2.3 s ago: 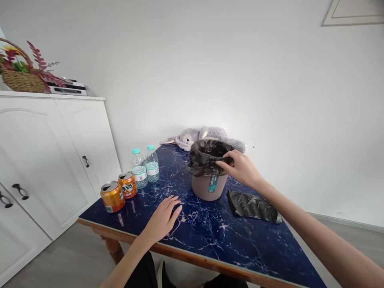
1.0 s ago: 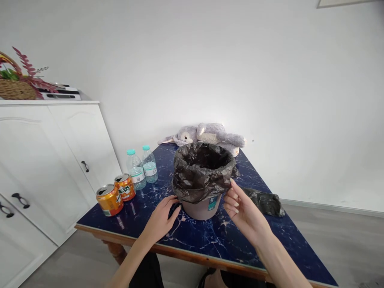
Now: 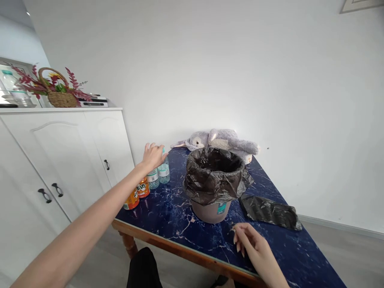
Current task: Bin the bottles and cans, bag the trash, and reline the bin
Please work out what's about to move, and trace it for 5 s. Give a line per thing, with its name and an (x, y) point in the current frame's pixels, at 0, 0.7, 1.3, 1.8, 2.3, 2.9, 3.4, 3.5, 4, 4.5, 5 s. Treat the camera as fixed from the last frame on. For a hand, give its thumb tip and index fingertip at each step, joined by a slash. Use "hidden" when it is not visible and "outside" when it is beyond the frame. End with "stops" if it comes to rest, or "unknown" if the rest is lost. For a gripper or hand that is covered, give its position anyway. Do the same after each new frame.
clear bottle with teal cap: (163, 168) (194, 118) (202, 168) hidden hidden hidden hidden hidden hidden hidden hidden
clear bottle with teal cap: (153, 177) (153, 177) (153, 177) (150, 171) (173, 133) (195, 164) stops
orange soda can: (143, 188) (143, 188) (143, 188) (143, 188) (143, 188) (143, 188) (141, 189) (143, 187) (211, 152) hidden hidden
orange soda can: (131, 200) (131, 200) (131, 200) (131, 200) (131, 200) (131, 200) (131, 200) (131, 200) (131, 200) (127, 200) (177, 141)
left hand: (167, 153)/(165, 148) (180, 109)/(178, 88) (203, 152)/(203, 152) (151, 157)/(150, 152) (163, 127)/(160, 112) (184, 144)/(188, 144) (148, 183)/(148, 177) (148, 180)/(151, 173) (205, 152)/(203, 128) (144, 193)/(142, 179) (176, 141)/(174, 131)

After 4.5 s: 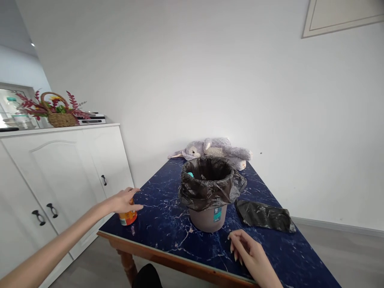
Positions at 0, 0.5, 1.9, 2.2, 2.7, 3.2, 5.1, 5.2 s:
translucent black trash bag: (210, 183) (210, 183) (206, 179) (205, 166) (202, 162) (203, 183) (210, 175) (210, 170)
orange soda can: (127, 214) (170, 156) (206, 176) (205, 176) (209, 178) (207, 175) hidden hidden
left hand: (143, 206)/(141, 193) (171, 155)/(169, 146) (181, 163)/(180, 162) (172, 145)/(168, 149) (154, 156)/(145, 158) (157, 179)/(145, 169) (181, 167)/(181, 168) (177, 159)/(184, 163)
right hand: (231, 236)/(229, 244) (230, 237)/(228, 245) (235, 165)/(242, 172) (235, 152)/(239, 150) (262, 157)/(265, 153) (245, 179)/(252, 165) (243, 158)/(234, 160) (244, 152)/(234, 156)

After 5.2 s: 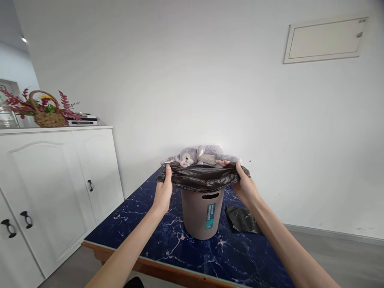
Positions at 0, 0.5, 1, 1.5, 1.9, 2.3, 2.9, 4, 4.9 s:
translucent black trash bag: (204, 178) (203, 174) (205, 171) (206, 163) (201, 150) (169, 140) (120, 226) (156, 218) (170, 234)
clear bottle with teal cap: hidden hidden hidden (194, 171) (184, 160) (142, 156) (89, 247) hidden hidden
orange soda can: hidden hidden hidden (213, 173) (211, 162) (187, 154) (146, 226) hidden hidden
left hand: (174, 166)/(180, 170) (172, 142)/(174, 150) (182, 141)/(181, 140) (186, 123)/(184, 121) (157, 95)/(158, 99) (108, 54)/(99, 49) (91, 146)/(90, 153) (159, 184)/(154, 182) (169, 196)/(170, 197)
right hand: (235, 162)/(226, 165) (228, 139)/(227, 149) (229, 144)/(224, 146) (234, 127)/(229, 130) (242, 100)/(238, 106) (222, 60)/(215, 67) (169, 153)/(166, 166) (169, 157)/(168, 170) (180, 174)/(175, 184)

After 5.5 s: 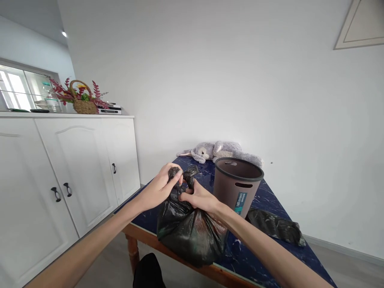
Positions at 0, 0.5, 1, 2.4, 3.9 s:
translucent black trash bag: (191, 226) (189, 231) (193, 232) (196, 235) (191, 237)
left hand: (182, 172)/(181, 182) (201, 198)/(193, 169) (184, 201)/(188, 193) (190, 192)/(181, 204) (175, 178)/(175, 186)
right hand: (178, 199)/(182, 185) (181, 179)/(174, 186) (195, 166)/(182, 178) (201, 191)/(194, 196) (202, 210)/(186, 201)

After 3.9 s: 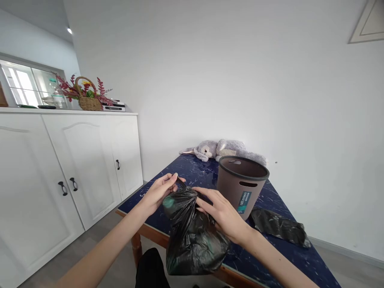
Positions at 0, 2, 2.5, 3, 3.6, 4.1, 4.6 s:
taupe plastic waste bin: (240, 187) (240, 187) (250, 183) (243, 185) (215, 178) (221, 178) (221, 178)
translucent black trash bag: (194, 234) (355, 250) (280, 190) (270, 188) (270, 184) stops
left hand: (179, 174)/(179, 183) (177, 203)/(175, 206) (242, 183)/(244, 168) (233, 181)/(229, 175) (201, 174)/(196, 167) (185, 190)/(178, 178) (176, 202)/(174, 202)
right hand: (205, 207)/(190, 198) (351, 198)/(352, 198) (274, 171)/(275, 170) (267, 179)/(266, 173) (269, 232)/(262, 224) stops

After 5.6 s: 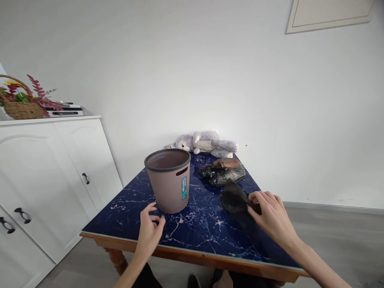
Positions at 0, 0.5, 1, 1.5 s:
spare black bin liner: (239, 203) (206, 249) (196, 231) (194, 246)
left hand: (167, 214)/(158, 203) (195, 222)/(198, 223) (161, 223)/(166, 219) (180, 242)/(181, 217)
right hand: (248, 207)/(248, 205) (216, 243)/(216, 226) (233, 225)/(235, 230) (214, 220)/(216, 223)

